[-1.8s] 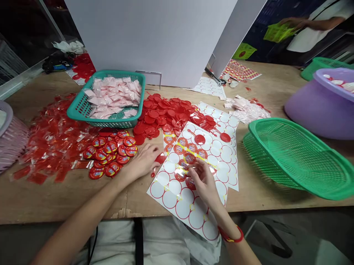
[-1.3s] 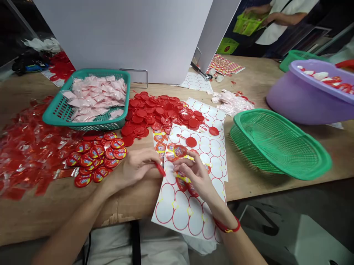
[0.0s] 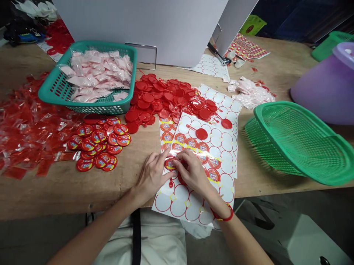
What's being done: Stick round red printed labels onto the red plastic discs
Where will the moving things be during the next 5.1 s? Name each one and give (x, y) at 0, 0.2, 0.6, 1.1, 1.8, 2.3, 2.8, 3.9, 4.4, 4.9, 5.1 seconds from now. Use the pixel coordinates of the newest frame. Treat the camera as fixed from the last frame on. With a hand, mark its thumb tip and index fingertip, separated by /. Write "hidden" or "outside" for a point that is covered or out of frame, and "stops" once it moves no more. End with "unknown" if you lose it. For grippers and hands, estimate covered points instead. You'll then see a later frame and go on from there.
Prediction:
white sheet of round red labels: (196, 169) (196, 169) (196, 169) (196, 169) (196, 169) (196, 169) (200, 176) (184, 183) (181, 182) (182, 178) (182, 178)
red plastic disc: (171, 164) (170, 164) (171, 163) (164, 156) (165, 169) hidden hidden hidden hidden hidden hidden
round red printed label: (171, 163) (170, 163) (171, 163) (164, 156) (165, 168) hidden hidden hidden hidden hidden hidden
red plastic disc: (201, 134) (201, 134) (201, 134) (201, 134) (201, 134) (201, 134) (201, 134) (201, 134) (201, 134) (212, 146) (216, 140)
round red printed label: hidden hidden hidden hidden hidden hidden hidden (177, 141) (173, 153) (224, 157) (224, 156)
left hand: (172, 172)/(173, 147) (172, 173)/(172, 148) (171, 171)/(171, 159) (171, 157)/(160, 149) (166, 171)/(167, 160) (152, 157)/(152, 145) (180, 165)/(176, 164) (160, 159)/(161, 151) (166, 156)/(169, 158) (200, 154)/(206, 150) (205, 141)/(203, 148)
right hand: (175, 160)/(175, 164) (174, 160)/(174, 164) (173, 161)/(172, 152) (175, 163)/(169, 162) (167, 169)/(167, 173) (196, 167)/(192, 162) (183, 163)/(178, 157) (183, 147)/(185, 153) (182, 155)/(179, 148) (227, 164)/(224, 162) (224, 164)/(223, 161)

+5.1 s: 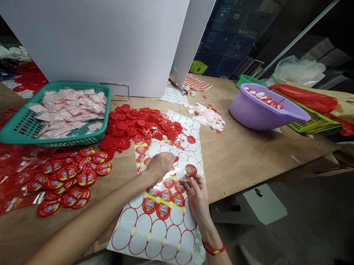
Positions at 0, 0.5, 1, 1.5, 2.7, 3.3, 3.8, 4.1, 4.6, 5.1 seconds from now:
white sheet of round red labels: (161, 200) (161, 200) (161, 200) (161, 200) (161, 200) (161, 200) (161, 200) (161, 200) (157, 198) (162, 207)
red plastic disc: (175, 159) (156, 177) (149, 177) (148, 175) (150, 176) (142, 178) (138, 184) hidden hidden hidden
round red printed label: (190, 170) (167, 154) (155, 177) (153, 178) (154, 178) (150, 176) (152, 180) hidden hidden hidden
left hand: (174, 160)/(173, 165) (156, 177)/(159, 174) (152, 186)/(153, 172) (152, 184)/(150, 176) (146, 179)/(153, 173) (150, 177)/(148, 169) (146, 185)/(152, 179) (91, 162)/(89, 151) (144, 171)/(142, 158) (150, 175)/(152, 177)
right hand: (191, 177)/(191, 174) (161, 173)/(167, 160) (160, 173)/(160, 178) (159, 176)/(157, 180) (154, 179)/(156, 172) (156, 182)/(152, 183) (153, 179)/(155, 187) (160, 179)/(160, 176) (161, 182)/(160, 179) (151, 172)/(148, 168)

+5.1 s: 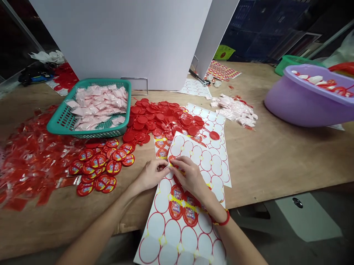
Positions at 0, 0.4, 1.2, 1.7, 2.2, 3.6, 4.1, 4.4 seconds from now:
white sheet of round red labels: (184, 202) (183, 201) (172, 189) stops
round red printed label: (173, 160) (173, 161) (188, 149) (167, 158) (179, 151) (180, 154) (169, 164) (169, 166)
left hand: (170, 169)/(172, 171) (170, 172)/(171, 173) (157, 162)/(158, 154) (159, 163)/(162, 166) (148, 122)/(150, 121) (163, 170)/(166, 162) (169, 174)/(167, 159) (169, 174)/(169, 160)
right hand: (172, 166)/(168, 161) (176, 168)/(172, 167) (191, 153)/(189, 157) (174, 166)/(173, 169) (181, 163)/(182, 156) (181, 165)/(182, 158) (174, 162)/(174, 165) (173, 163)/(172, 166)

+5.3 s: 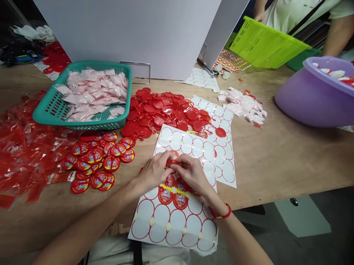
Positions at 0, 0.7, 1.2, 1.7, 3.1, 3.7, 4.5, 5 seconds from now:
white sheet of round red labels: (177, 188) (177, 188) (177, 188) (178, 190) (189, 201) (189, 206) (197, 191) (183, 188)
red plastic disc: (171, 163) (168, 171) (134, 155) hidden hidden hidden hidden hidden
round red printed label: (171, 163) (168, 171) (134, 155) hidden hidden hidden hidden hidden
red plastic disc: hidden hidden (145, 180) (143, 174) (131, 164) (131, 164) (131, 164) (136, 167)
round red printed label: hidden hidden hidden hidden hidden hidden (188, 161) (192, 173)
left hand: (170, 168)/(173, 162) (176, 170)/(163, 167) (137, 157)/(135, 153) (142, 180)/(153, 178) (180, 172)/(178, 165) (180, 175)/(176, 161) (180, 158)/(179, 163) (152, 175)/(157, 160)
right hand: (172, 163)/(172, 162) (177, 178)/(173, 181) (174, 169)/(171, 169) (169, 194)/(166, 177) (185, 170)/(179, 171) (184, 175)/(179, 177) (193, 168)/(189, 168) (198, 170)/(196, 174)

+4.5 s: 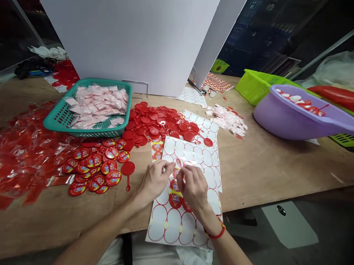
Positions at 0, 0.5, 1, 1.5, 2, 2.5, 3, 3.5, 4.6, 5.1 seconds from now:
white sheet of round red labels: (185, 191) (173, 191) (173, 191) (173, 191) (173, 191) (173, 191) (173, 191) (173, 191) (173, 191) (177, 193)
red plastic disc: (128, 168) (132, 171) (136, 175) (160, 181) (159, 183) (158, 182) (160, 182) (156, 179) hidden hidden
round red printed label: (178, 165) (182, 177) (189, 168) (180, 169) (159, 182) (159, 182) (160, 182) (156, 179) hidden hidden
left hand: (171, 162)/(171, 168) (146, 179)/(152, 165) (137, 168)/(137, 170) (164, 178)/(166, 169) (160, 193)/(158, 167) (161, 193)/(158, 169) (159, 191)/(159, 179) (163, 177)/(157, 170) (120, 155)/(120, 147) (168, 172)/(165, 164)
right hand: (182, 171)/(179, 172) (186, 173)/(185, 178) (189, 176)/(191, 171) (183, 170)/(183, 172) (165, 179)/(164, 182) (164, 180)/(164, 184) (162, 180)/(163, 174) (164, 184)/(160, 186) (184, 183)/(183, 182) (184, 182)/(185, 172)

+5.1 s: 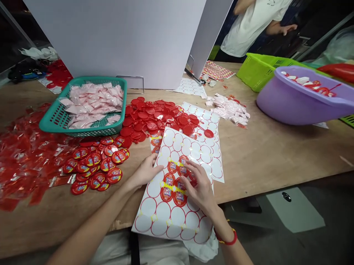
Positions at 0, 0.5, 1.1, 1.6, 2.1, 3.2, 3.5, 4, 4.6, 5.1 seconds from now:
white sheet of round red labels: (176, 185) (182, 187) (187, 173) (164, 180) (164, 180) (160, 179) stops
red plastic disc: hidden hidden hidden hidden hidden hidden hidden (154, 179) (160, 174) (163, 170)
round red printed label: hidden hidden (187, 177) (187, 177) (158, 206) (176, 158) (177, 158) (184, 154) (182, 157) (168, 167)
left hand: (167, 166)/(164, 158) (156, 161)/(146, 134) (146, 176)/(150, 172) (155, 211)/(160, 201) (152, 209)/(157, 202) (149, 128)/(144, 116) (148, 116)/(151, 115) (157, 173)/(164, 170) (162, 168)/(166, 168) (163, 181)/(163, 165)
right hand: (184, 174)/(184, 165) (215, 172)/(225, 149) (203, 189)/(193, 182) (168, 212)/(164, 207) (163, 206)/(167, 216) (174, 176)/(176, 164) (175, 174)/(177, 163) (181, 176)/(184, 158) (177, 171)/(182, 161) (172, 169)/(172, 172)

